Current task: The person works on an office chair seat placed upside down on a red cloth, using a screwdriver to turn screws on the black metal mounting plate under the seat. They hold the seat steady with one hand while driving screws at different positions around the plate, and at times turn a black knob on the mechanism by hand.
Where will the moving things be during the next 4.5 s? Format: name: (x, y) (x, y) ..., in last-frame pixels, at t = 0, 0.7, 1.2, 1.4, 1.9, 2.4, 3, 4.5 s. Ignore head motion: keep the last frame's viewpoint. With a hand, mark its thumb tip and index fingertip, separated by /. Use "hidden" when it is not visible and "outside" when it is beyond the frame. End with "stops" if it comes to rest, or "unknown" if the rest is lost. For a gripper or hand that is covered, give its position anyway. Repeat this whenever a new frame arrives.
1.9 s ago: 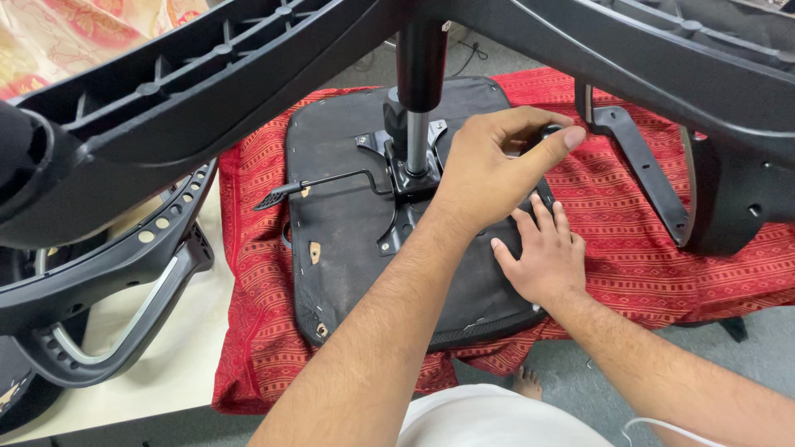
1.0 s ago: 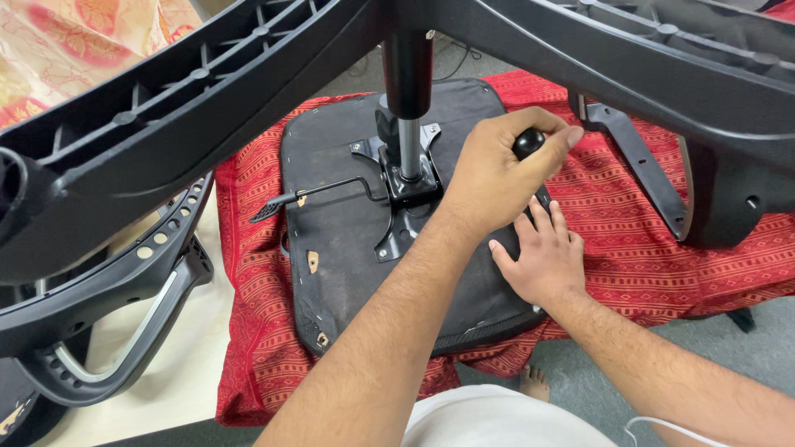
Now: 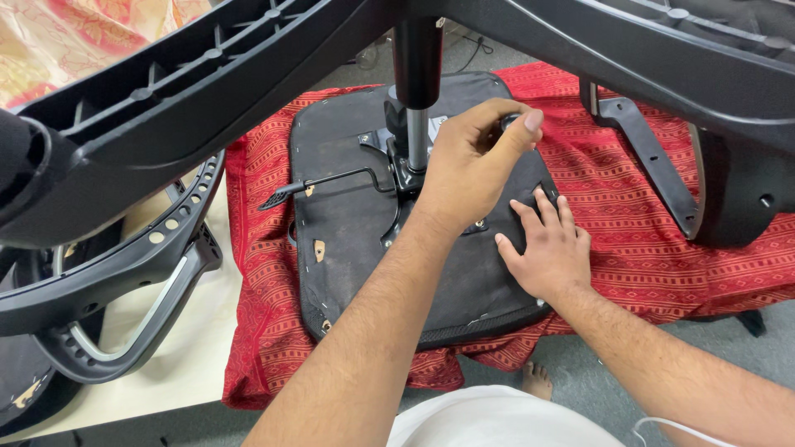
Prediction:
black-handled screwdriver: (499, 137) (499, 134) (500, 143) (510, 152) (523, 140) (483, 147) (513, 137) (495, 138)
left hand: (535, 118)/(537, 122) (545, 114)/(533, 149) (545, 121)/(531, 155) (558, 133)/(539, 163) (572, 123)/(553, 154) (523, 123)/(511, 159) (571, 112)/(536, 147) (551, 124)/(529, 150)

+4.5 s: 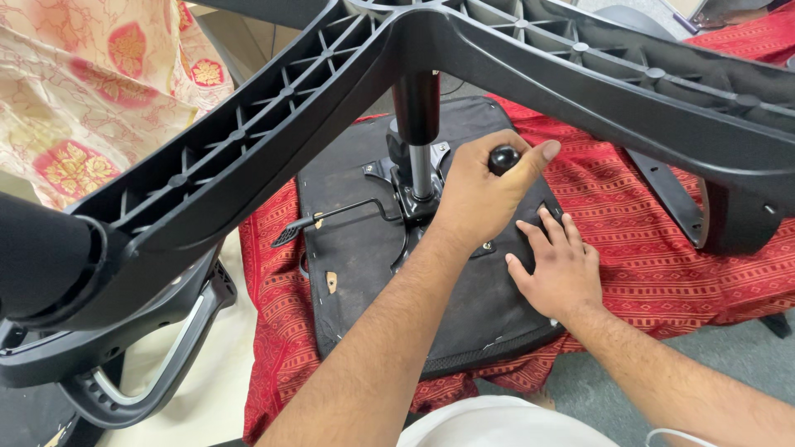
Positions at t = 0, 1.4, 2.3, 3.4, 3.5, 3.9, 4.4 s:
black-handled screwdriver: (501, 164) (500, 189) (498, 193) (503, 196) (500, 195) (501, 189) (501, 203)
left hand: (554, 149)/(534, 173) (429, 304)/(419, 274) (404, 313)/(390, 260) (422, 292)/(393, 255) (422, 290)/(393, 253) stops
right hand: (511, 262)/(526, 223) (500, 179)/(491, 164) (504, 161)/(481, 162) (482, 158)/(481, 150) (484, 157)/(487, 136) (512, 142)/(505, 142) (504, 157)/(512, 158)

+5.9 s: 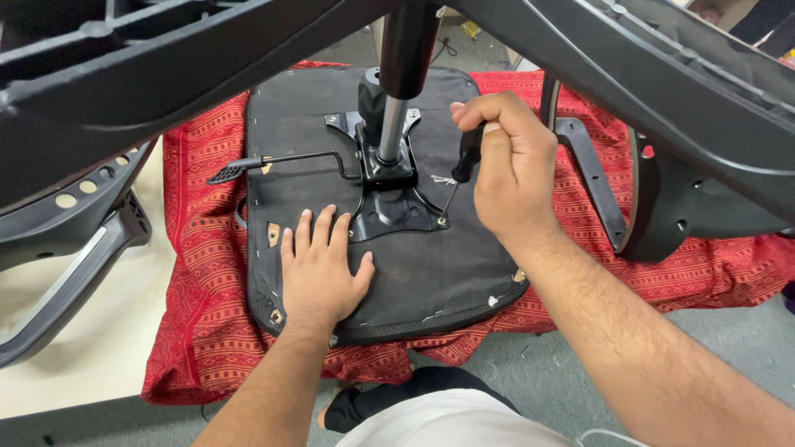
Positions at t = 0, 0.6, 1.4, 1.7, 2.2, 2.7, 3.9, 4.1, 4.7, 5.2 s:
black-handled screwdriver: (465, 161) (477, 160) (476, 167) (462, 165) (463, 177) (491, 166) (488, 167) stops
right hand: (495, 123)/(466, 126) (494, 115)/(482, 84) (486, 123)/(482, 117) (471, 128)/(461, 103) (461, 140)/(467, 131) (521, 143)/(520, 110) (517, 137)/(513, 125) (493, 138)/(508, 125) (508, 135)/(501, 122) (500, 138)/(500, 117)

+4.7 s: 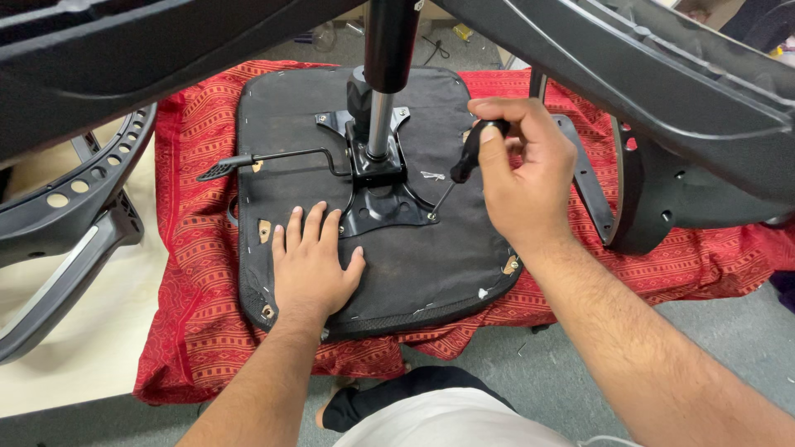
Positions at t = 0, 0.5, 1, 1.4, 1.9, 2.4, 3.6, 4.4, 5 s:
right hand: (488, 126)/(480, 113) (481, 129)/(480, 108) (461, 130)/(484, 117) (473, 136)/(487, 126) (466, 141)/(472, 120) (505, 130)/(492, 116) (468, 139)/(468, 116) (475, 143)/(473, 113) (485, 136)/(488, 113)

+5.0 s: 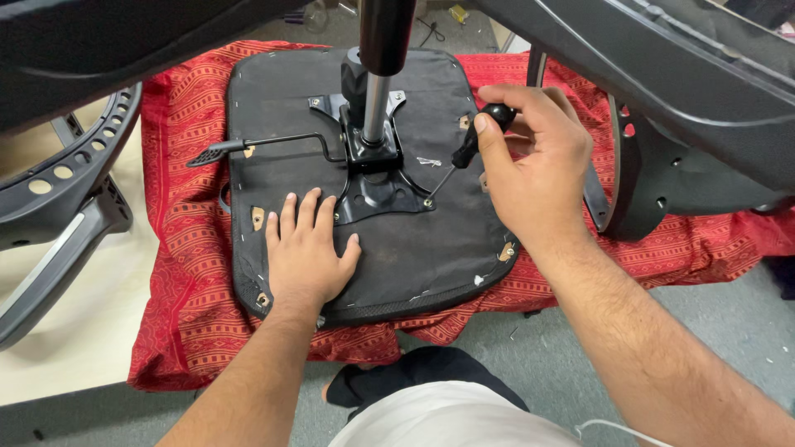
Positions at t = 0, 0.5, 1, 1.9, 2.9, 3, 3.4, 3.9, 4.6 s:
black-handled screwdriver: (467, 149) (459, 152) (470, 162) (468, 143) (472, 136) (474, 136) (464, 125) (458, 141) (487, 157)
right hand: (481, 118)/(484, 93) (473, 131)/(462, 100) (476, 147)/(466, 119) (481, 120)/(495, 101) (481, 111)/(484, 96) (494, 118)/(481, 105) (499, 98)/(484, 87) (478, 92)/(471, 110) (513, 88)/(491, 126)

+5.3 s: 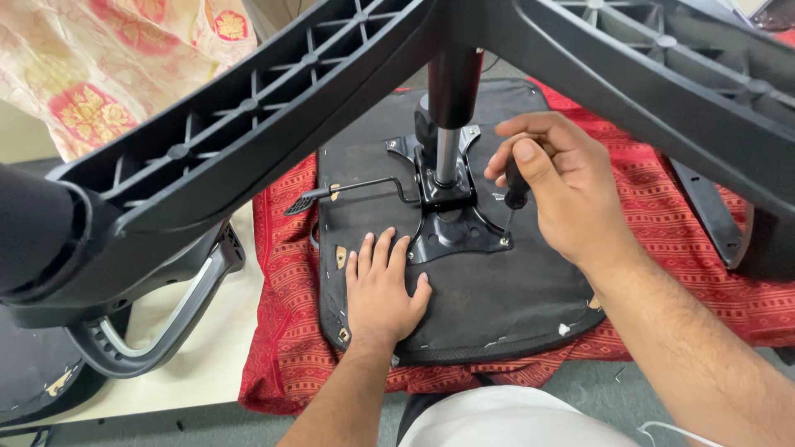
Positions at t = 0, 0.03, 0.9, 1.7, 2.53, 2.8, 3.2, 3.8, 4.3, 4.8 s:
black-handled screwdriver: (515, 190) (514, 189) (482, 168) (525, 172) (556, 168) (532, 193) (558, 198) (586, 184) (584, 190) (573, 194)
right hand: (519, 147)/(503, 141) (520, 143)/(505, 141) (455, 175)/(462, 177) (500, 156)/(508, 150) (544, 140)/(539, 166) (499, 174)/(512, 195) (525, 176)/(535, 194) (577, 138)/(586, 165) (566, 149)/(578, 166) (552, 152)/(566, 173)

